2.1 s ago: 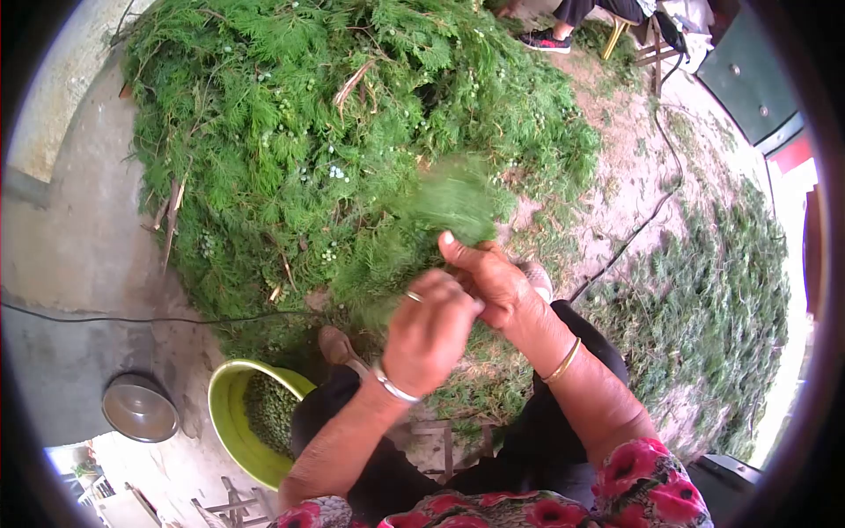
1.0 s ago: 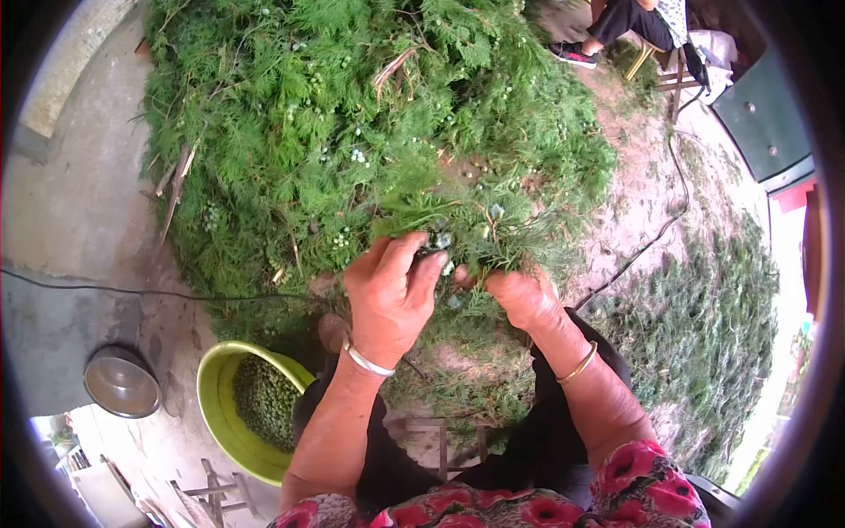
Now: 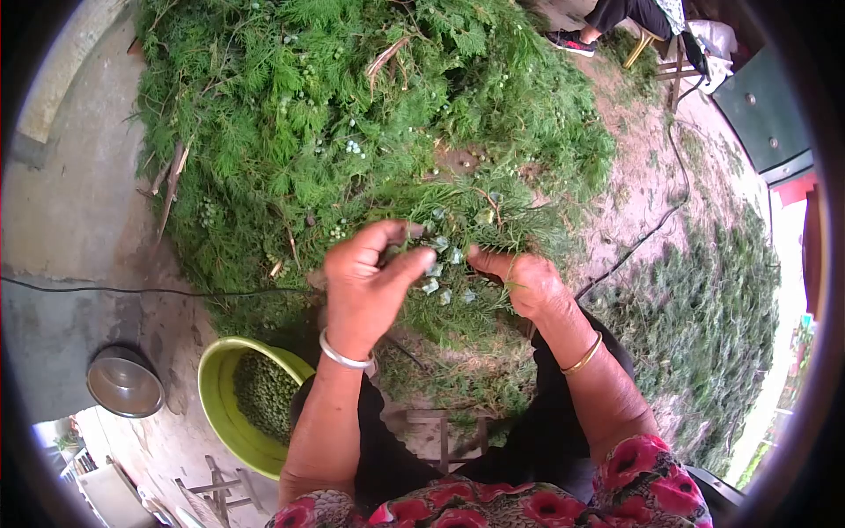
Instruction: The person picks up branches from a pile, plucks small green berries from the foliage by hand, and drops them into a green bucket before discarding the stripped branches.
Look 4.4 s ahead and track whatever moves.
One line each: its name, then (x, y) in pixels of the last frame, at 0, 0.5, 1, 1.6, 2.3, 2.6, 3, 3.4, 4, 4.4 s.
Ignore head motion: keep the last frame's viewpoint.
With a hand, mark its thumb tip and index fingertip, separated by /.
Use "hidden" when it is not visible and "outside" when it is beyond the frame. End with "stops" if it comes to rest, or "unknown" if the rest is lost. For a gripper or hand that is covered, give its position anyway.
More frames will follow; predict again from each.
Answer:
green cypress branch: (475, 242) (476, 249) (482, 264) (473, 255) (472, 261) (462, 273) (472, 252) (470, 263) (488, 235) (479, 243)
handful of green berries: hidden hidden hidden (336, 234) hidden hidden hidden hidden (416, 266) (410, 267)
left hand: (420, 252)/(414, 233) (435, 263)/(432, 250) (440, 257)/(438, 245) (338, 234)/(346, 216) (445, 265)/(437, 254) (394, 241)/(406, 234) (442, 272)/(432, 257) (430, 262)/(430, 260) (459, 270)/(434, 251) (450, 274)/(435, 274)
right hand: (464, 257)/(468, 243) (460, 275)/(467, 254) (480, 259)/(475, 261) (476, 251)/(470, 233) (486, 257)/(463, 244) (469, 268)/(445, 247) (454, 276)/(462, 254) (459, 265)/(455, 241) (478, 246)/(479, 232) (469, 263)/(472, 243)

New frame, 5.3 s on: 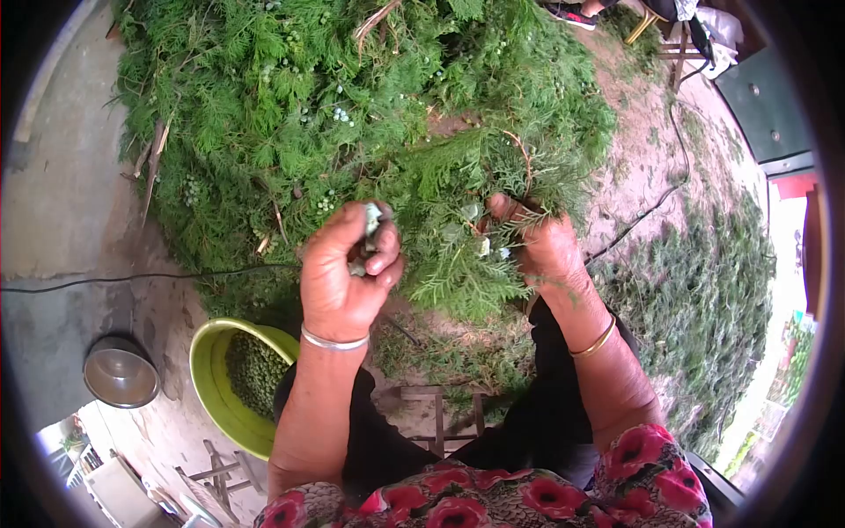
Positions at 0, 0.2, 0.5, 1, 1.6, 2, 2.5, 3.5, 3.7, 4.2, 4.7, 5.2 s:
handful of green berries: (368, 235) (369, 240) (384, 244) (405, 250) hidden hidden hidden hidden (354, 249) (435, 249) (432, 262) (429, 277)
left hand: (357, 212)/(378, 212) (333, 204)/(372, 214) (437, 243)/(434, 226) (440, 257)/(430, 241) (433, 237)/(427, 238) (385, 223)/(394, 204) (408, 229)/(416, 220) (432, 235)/(426, 240) (363, 208)/(369, 210) (457, 241)/(445, 235) (455, 246)/(449, 247) (433, 249)/(446, 243)
right hand: (492, 195)/(493, 191) (486, 194)/(486, 191) (471, 218)/(476, 204) (464, 230)/(466, 210) (468, 221)/(473, 203) (487, 217)/(496, 194) (514, 243)/(480, 208) (477, 214)/(476, 191) (493, 208)/(493, 184) (496, 239)/(471, 212) (483, 233)/(468, 220) (510, 198)/(503, 192)

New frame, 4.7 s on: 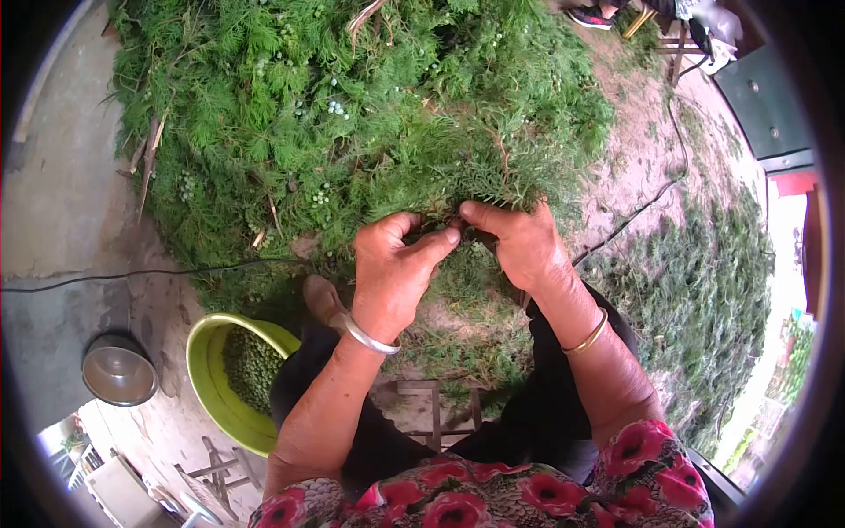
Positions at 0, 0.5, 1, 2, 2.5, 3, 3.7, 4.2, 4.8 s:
green cypress branch: (478, 182) (483, 180) (474, 200) (457, 244) (465, 223) (464, 229) (460, 235) (451, 235) (469, 240)
handful of green berries: (424, 252) (421, 267) (191, 345) hidden hidden hidden hidden hidden hidden
left hand: (448, 236)/(441, 237) (425, 238)/(438, 231) (185, 328)/(184, 318) (386, 206)/(390, 200) (418, 238)/(415, 234) (404, 246)/(400, 215) (358, 212)/(391, 198) (404, 235)/(404, 215) (363, 209)/(386, 195)
right hand: (477, 223)/(461, 209) (504, 187)/(497, 181) (502, 172)/(485, 158) (459, 235)/(464, 210) (465, 209)/(478, 188) (470, 209)/(479, 190) (458, 219)/(461, 199) (453, 234)/(438, 210) (471, 232)/(472, 191)

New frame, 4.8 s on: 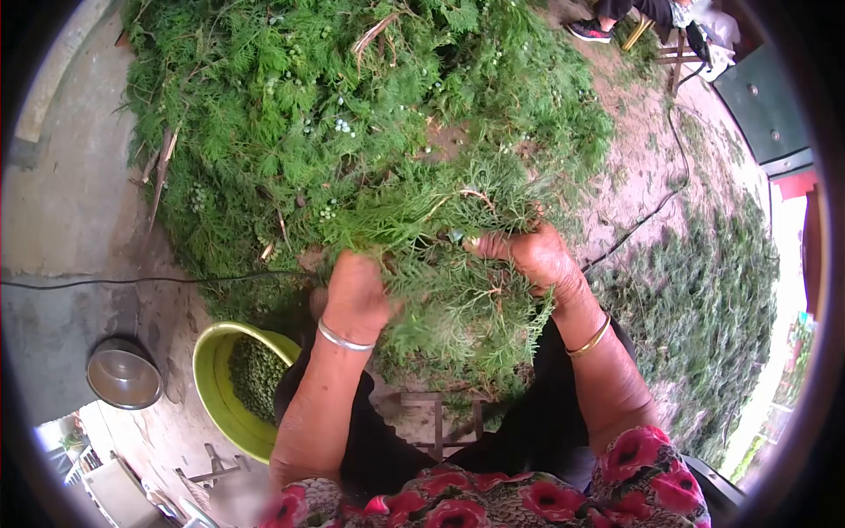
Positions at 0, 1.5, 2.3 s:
handful of green berries: hidden (330, 221) (377, 235)
left hand: (366, 223)/(387, 210) (309, 202)/(340, 202) (374, 225)/(389, 214)
right hand: (462, 243)/(466, 206) (477, 261)/(440, 241) (458, 247)/(448, 216)

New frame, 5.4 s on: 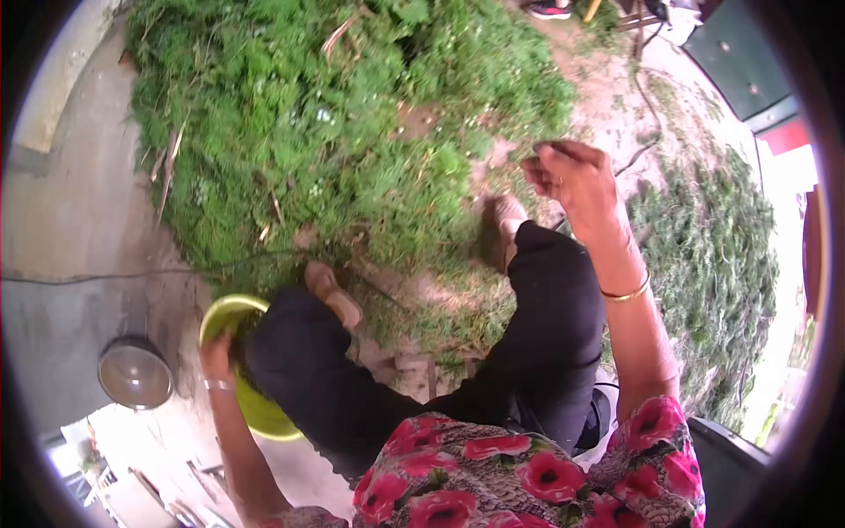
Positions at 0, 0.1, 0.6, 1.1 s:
left hand: (230, 337)/(231, 339) (234, 280)/(235, 278) (374, 194)/(355, 178) (379, 178)/(379, 177)
right hand: (548, 148)/(537, 156) (501, 136)/(493, 145) (460, 131)/(455, 141) (454, 129)/(449, 140)

